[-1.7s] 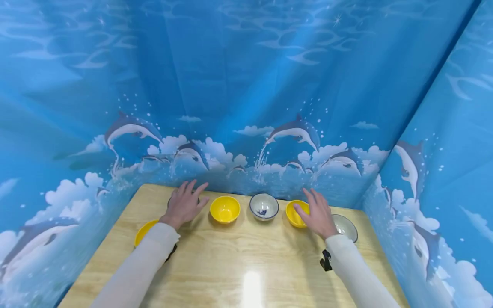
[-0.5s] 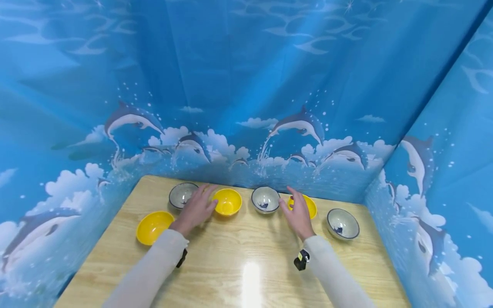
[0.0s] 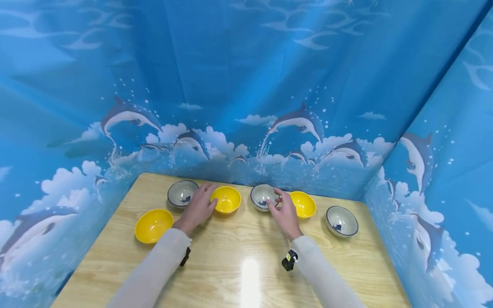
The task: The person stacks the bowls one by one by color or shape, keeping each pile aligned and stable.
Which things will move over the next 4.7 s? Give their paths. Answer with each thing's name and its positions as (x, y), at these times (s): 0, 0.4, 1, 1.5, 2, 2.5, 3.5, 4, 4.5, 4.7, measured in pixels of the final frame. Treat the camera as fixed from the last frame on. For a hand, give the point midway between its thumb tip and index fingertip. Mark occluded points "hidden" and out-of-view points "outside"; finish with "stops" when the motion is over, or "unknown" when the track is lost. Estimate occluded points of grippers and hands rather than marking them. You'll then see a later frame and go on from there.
yellow bowl: (226, 200) (226, 200) (226, 199) (226, 201) (229, 204) (229, 210) (234, 224) (236, 233) (237, 244) (236, 247)
left hand: (217, 192) (217, 193) (214, 192) (214, 195) (217, 198) (218, 202) (223, 214) (225, 223) (226, 232) (225, 236)
right hand: (270, 194) (261, 197) (251, 199) (242, 202) (241, 203) (241, 207) (247, 218) (249, 227) (250, 236) (249, 240)

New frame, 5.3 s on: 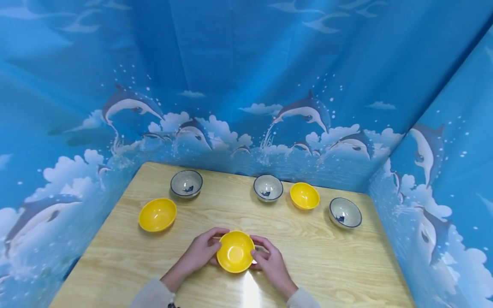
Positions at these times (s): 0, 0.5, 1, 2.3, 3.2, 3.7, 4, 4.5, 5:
left hand: (224, 239) (224, 243) (224, 245) (170, 206) (146, 210) (141, 212) (141, 214) (140, 215) (144, 216)

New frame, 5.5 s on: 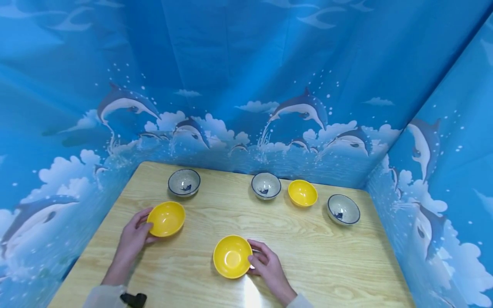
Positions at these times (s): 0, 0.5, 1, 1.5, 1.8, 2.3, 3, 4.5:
yellow bowl: (233, 257) (232, 257) (232, 257) (232, 257) (232, 257) (233, 258) (235, 260) (233, 269)
yellow bowl: (166, 219) (175, 221) (184, 222) (194, 226) (199, 229) (207, 233) (217, 240) (230, 253)
left hand: (149, 215) (159, 215) (169, 215) (180, 218) (186, 219) (193, 221) (205, 227) (220, 239)

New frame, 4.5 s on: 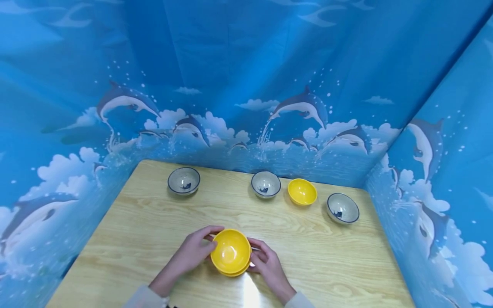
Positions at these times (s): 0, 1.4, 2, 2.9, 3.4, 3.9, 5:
right hand: (246, 247) (247, 246) (249, 245) (274, 228) (283, 223) (291, 219) (301, 209)

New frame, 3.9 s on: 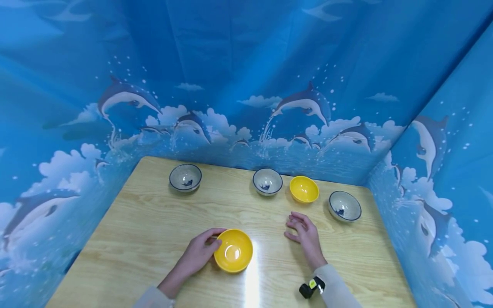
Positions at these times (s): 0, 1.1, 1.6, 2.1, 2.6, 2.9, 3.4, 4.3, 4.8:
yellow bowl: (304, 190) (304, 190) (304, 190) (304, 190) (305, 188) (304, 188) (304, 189) (301, 196) (297, 202)
right hand: (293, 217) (303, 207) (313, 202) (316, 195) (317, 192) (317, 193) (317, 193) (315, 200) (311, 203)

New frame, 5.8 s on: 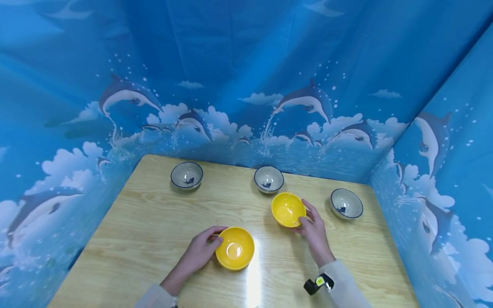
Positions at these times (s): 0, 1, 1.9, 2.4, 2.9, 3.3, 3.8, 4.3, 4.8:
yellow bowl: (234, 248) (235, 249) (235, 248) (232, 251) (228, 255) (226, 258) (229, 260) (232, 262) hidden
yellow bowl: (289, 210) (276, 218) (263, 225) (256, 231) (249, 238) (243, 243) (240, 246) (238, 246) (237, 247)
right hand: (302, 210) (289, 215) (276, 218) (269, 222) (261, 227) (255, 231) (251, 234) (251, 236) (249, 238)

